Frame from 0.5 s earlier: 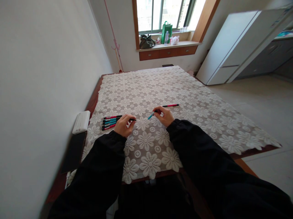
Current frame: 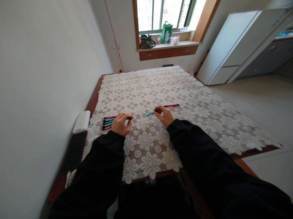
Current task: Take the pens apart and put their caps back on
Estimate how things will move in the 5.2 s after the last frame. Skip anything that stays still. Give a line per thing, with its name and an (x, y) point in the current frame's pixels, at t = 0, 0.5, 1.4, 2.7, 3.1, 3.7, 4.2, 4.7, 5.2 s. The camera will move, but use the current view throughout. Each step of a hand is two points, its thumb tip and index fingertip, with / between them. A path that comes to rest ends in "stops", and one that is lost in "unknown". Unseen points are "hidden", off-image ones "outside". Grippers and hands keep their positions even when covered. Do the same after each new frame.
left hand: (130, 120)/(133, 119) (132, 121)/(135, 120) (133, 120)/(136, 119) (133, 123)/(133, 123) (132, 124)/(133, 123) (139, 129)/(137, 128) (134, 123)/(136, 123) stops
right hand: (155, 113)/(154, 112) (150, 122)/(148, 120) (149, 122)/(149, 123) (154, 120)/(154, 121) (152, 123)/(152, 122) stops

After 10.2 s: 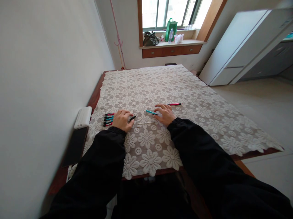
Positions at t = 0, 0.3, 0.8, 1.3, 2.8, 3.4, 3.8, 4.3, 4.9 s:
teal pen barrel: (152, 113) (150, 115) (150, 116) (148, 114) (142, 116) stops
right hand: (154, 116)/(154, 114) (154, 116)/(155, 116) (154, 117)/(154, 116) (152, 113)/(151, 113) (148, 117)/(147, 116) (153, 122)/(154, 121) (152, 122)/(153, 123) (151, 122)/(151, 123) (149, 117)/(148, 116)

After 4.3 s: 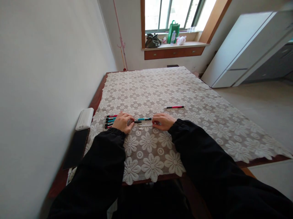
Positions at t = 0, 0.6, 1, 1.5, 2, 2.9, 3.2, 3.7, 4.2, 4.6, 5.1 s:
left hand: (134, 123)/(134, 122) (134, 123)/(134, 122) (133, 123)/(134, 122) (134, 123)/(134, 122) (134, 123)/(134, 122) (133, 123)/(134, 120) (138, 127)/(137, 126) (139, 129)/(137, 127) (136, 126)/(137, 124) (134, 124)/(136, 123) (134, 125)/(135, 125)
right hand: (153, 125)/(153, 125) (151, 120)/(150, 119) (151, 120)/(150, 119) (151, 120)/(150, 119) (150, 120)/(150, 119) (151, 120)/(150, 119) (151, 120)/(150, 118) (157, 124)/(156, 123) (155, 126)/(155, 125) stops

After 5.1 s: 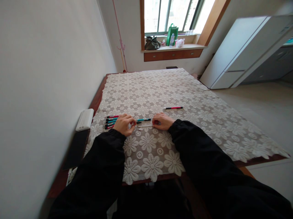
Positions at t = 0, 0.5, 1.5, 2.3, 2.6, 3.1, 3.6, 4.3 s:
left hand: (133, 126)/(135, 125) (131, 122)/(132, 121) (134, 125)/(135, 125) (139, 126)/(138, 125) (139, 127)/(138, 127) (139, 127)/(139, 127) (134, 122)/(134, 122) (139, 127)/(137, 127)
right hand: (153, 126)/(154, 126) (153, 126)/(154, 125) (155, 125)/(155, 125) (158, 123)/(159, 123) (156, 123)/(156, 123) stops

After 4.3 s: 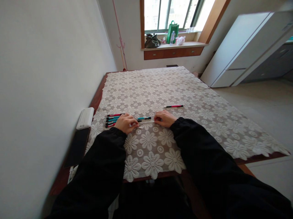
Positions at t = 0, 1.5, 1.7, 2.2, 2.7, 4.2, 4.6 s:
left hand: (139, 126)/(137, 126) (139, 125)/(138, 126) (139, 125)/(138, 126) (139, 125)/(137, 126) (138, 124)/(137, 124) (133, 121)/(135, 118) (133, 122)/(135, 119)
right hand: (154, 122)/(155, 122) (154, 122)/(155, 122) (154, 122)/(155, 122) (154, 122)/(155, 122) (154, 122)/(155, 122) (155, 122)/(155, 122) (150, 118)/(149, 115)

